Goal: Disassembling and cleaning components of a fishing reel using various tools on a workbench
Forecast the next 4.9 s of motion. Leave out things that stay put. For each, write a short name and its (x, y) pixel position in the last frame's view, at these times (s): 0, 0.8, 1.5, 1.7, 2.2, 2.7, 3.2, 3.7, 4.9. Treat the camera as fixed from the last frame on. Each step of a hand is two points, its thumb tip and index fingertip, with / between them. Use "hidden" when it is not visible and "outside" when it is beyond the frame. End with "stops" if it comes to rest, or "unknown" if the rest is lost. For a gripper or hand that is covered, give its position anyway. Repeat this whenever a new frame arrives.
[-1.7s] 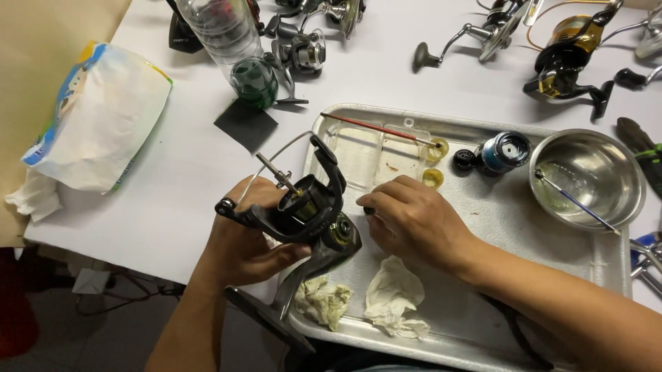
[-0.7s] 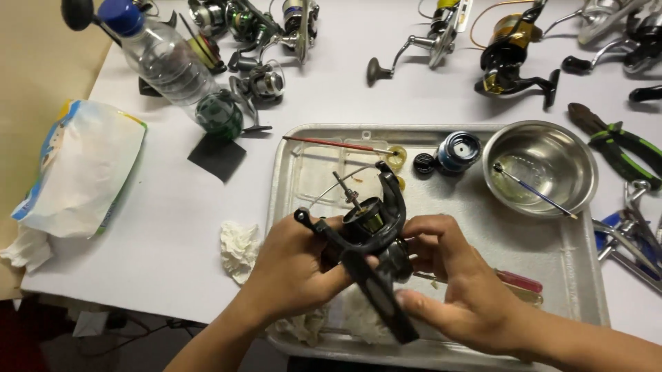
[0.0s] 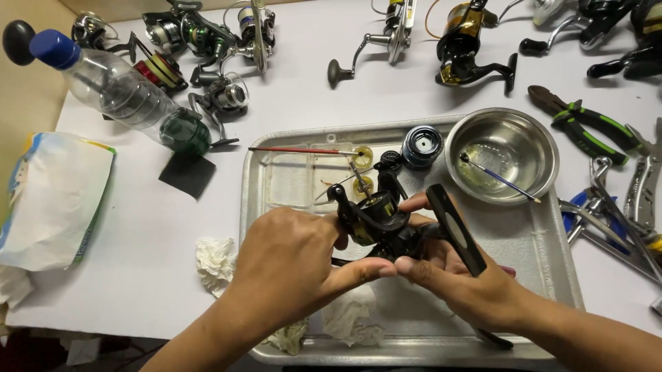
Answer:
black spinning reel body: (387, 225) (391, 215) (403, 206) (404, 200) (391, 215) (361, 224) (370, 224) (351, 218) (349, 235)
reel crank handle with round silver knob: hidden (381, 247) (386, 252) (351, 245) (361, 298) (358, 306) (381, 302) (387, 293) (422, 253)
left hand: (390, 272)/(321, 258) (377, 241)/(377, 254) (400, 282)/(379, 259) (262, 250)/(301, 233) (384, 264)/(398, 190) (407, 250)/(356, 189) (417, 247)/(361, 188) (389, 249)/(341, 180) (390, 268)/(346, 196)
right hand: (402, 262)/(398, 209) (409, 239)/(410, 219) (425, 229)/(425, 207) (432, 224)/(434, 198) (426, 241)/(422, 214) (392, 248)/(388, 248) (391, 239)/(402, 260) (399, 251)/(384, 253) (411, 275)/(423, 264)

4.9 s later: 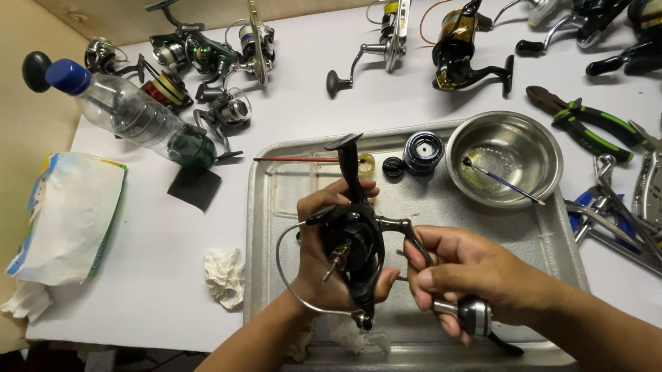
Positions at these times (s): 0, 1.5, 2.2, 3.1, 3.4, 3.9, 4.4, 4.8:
black spinning reel body: (350, 243) (338, 242) (339, 220) (345, 193) (340, 189) (338, 190) (343, 188) (350, 198)
reel crank handle with round silver knob: (424, 258) (403, 264) (404, 251) (410, 243) (406, 241) (404, 233) (401, 252) (425, 216)
left hand: (390, 274)/(346, 205) (375, 271)/(341, 204) (313, 256)/(330, 170) (353, 226)/(357, 199) (346, 221)/(341, 209) (334, 216)/(350, 208) (342, 221)/(333, 213) (347, 233)/(345, 219)
right hand: (414, 281)/(426, 269) (396, 309)/(401, 294) (399, 284)/(411, 293) (398, 275)/(416, 285) (395, 272)/(404, 269) (409, 254)/(422, 231) (399, 304)/(420, 281) (447, 206)/(458, 199)

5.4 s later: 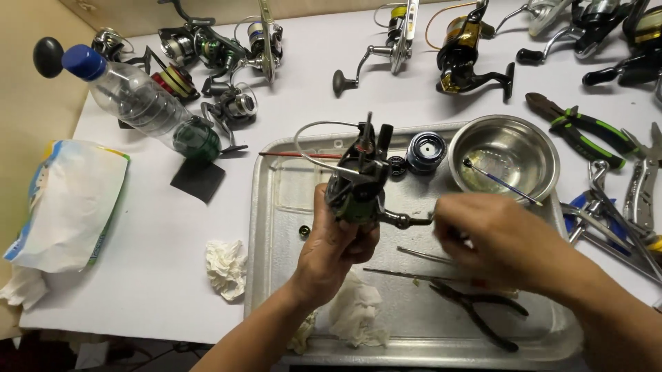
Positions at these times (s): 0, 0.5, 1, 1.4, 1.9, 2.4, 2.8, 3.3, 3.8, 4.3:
black spinning reel body: (358, 186) (358, 185) (349, 194) (336, 189) (328, 189) (335, 192) (337, 198) (345, 264) (344, 254) (344, 256)
reel crank handle with round silver knob: (419, 221) (427, 212) (415, 218) (401, 231) (392, 246) (391, 257) (415, 208) (417, 188) (439, 266) (408, 189)
left hand: (352, 219)/(353, 207) (351, 218)/(355, 207) (343, 227)/(342, 217) (334, 223)/(330, 212) (328, 218)/(324, 219) (328, 218)/(332, 211) (340, 231)/(341, 221) (379, 283)/(340, 217) (372, 287)/(371, 232) (366, 292)/(358, 233)
right hand: (446, 239)/(450, 239) (451, 209)/(454, 209) (444, 214)/(443, 218) (434, 259)/(443, 244) (398, 285)/(407, 255) (398, 257)/(368, 238) (386, 232)/(376, 214) (394, 210)/(380, 221) (387, 245)/(388, 222) (400, 220)/(390, 212)

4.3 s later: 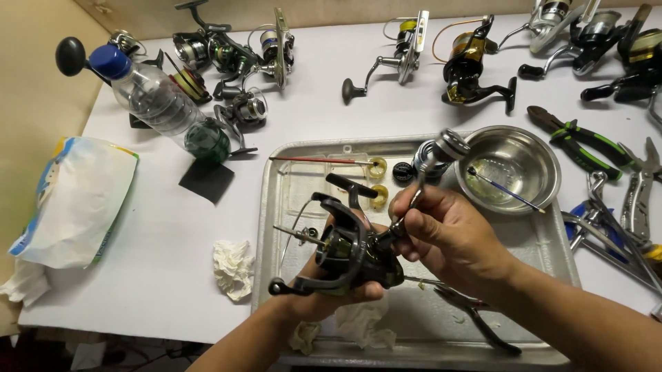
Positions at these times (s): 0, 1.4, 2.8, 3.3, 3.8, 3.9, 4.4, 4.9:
black spinning reel body: (357, 255) (354, 255) (368, 258) (345, 236) (333, 231) (332, 229) (336, 237) (344, 237)
reel crank handle with round silver knob: (420, 191) (448, 220) (459, 234) (430, 248) (418, 202) (420, 204) (424, 242) (399, 318)
left hand: (378, 290)/(369, 233) (373, 294)/(375, 235) (372, 295)/(398, 245) (372, 271)/(365, 212) (355, 262)/(366, 208) (350, 260)/(345, 209) (335, 279)/(358, 215) (337, 270)/(384, 229)
right hand: (412, 220)/(401, 213) (415, 250)/(407, 225) (409, 255)/(410, 226) (395, 254)/(390, 240) (405, 235)/(383, 217) (395, 249)/(383, 214) (427, 166)/(389, 167) (425, 174)/(422, 209)

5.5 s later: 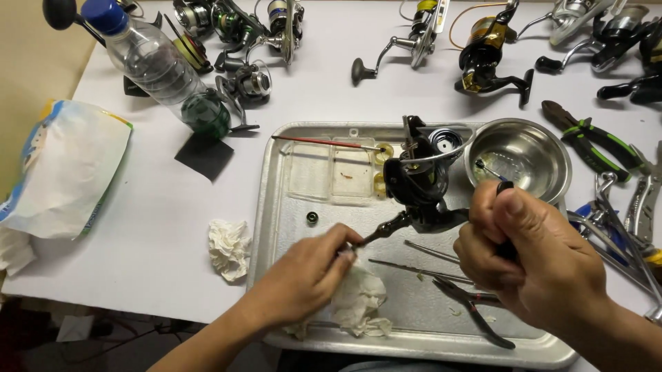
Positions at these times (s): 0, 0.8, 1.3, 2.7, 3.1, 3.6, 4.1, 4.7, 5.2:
black spinning reel body: (419, 191) (409, 198) (417, 199) (408, 201) (409, 205) (458, 180) (437, 200) (422, 204) (415, 217)
reel crank handle with round silver knob: (364, 241) (342, 228) (349, 230) (350, 248) (350, 253) (349, 252) (261, 237) (282, 231) (287, 247)
left hand: (355, 257)/(357, 256) (322, 212)/(311, 209) (332, 219)/(320, 214) (339, 245)/(337, 238) (361, 270)/(339, 248) (364, 261)/(335, 264) (269, 239)/(281, 235) (292, 225)/(283, 217) (338, 244)/(329, 209)
right hand: (508, 198)/(497, 241) (474, 220)/(472, 263) (499, 224)/(491, 264) (497, 237)/(490, 275) (495, 262)/(487, 297) (562, 244)/(538, 282) (551, 221)/(536, 267) (525, 181)/(523, 231) (536, 185)/(533, 235)

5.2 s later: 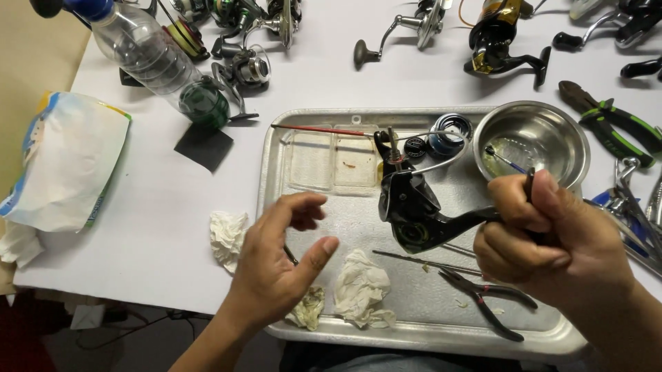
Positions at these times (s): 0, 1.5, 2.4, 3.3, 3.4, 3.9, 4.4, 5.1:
black spinning reel body: (414, 212) (392, 253) (378, 243) (381, 242) (381, 244) (382, 251) (383, 257) (380, 267)
left hand: (334, 240)/(326, 202) (361, 231)/(368, 222) (345, 216)/(401, 243) (345, 222)/(369, 226) (345, 223)/(369, 216) (347, 223)/(384, 230) (359, 227)/(408, 227) (365, 233)/(411, 223)
right hand: (546, 178)/(542, 232) (456, 213)/(449, 209) (452, 220)/(448, 201) (438, 229)/(435, 216) (439, 229)/(435, 215) (448, 244)/(457, 223) (451, 270)/(453, 248) (445, 312)/(442, 317)

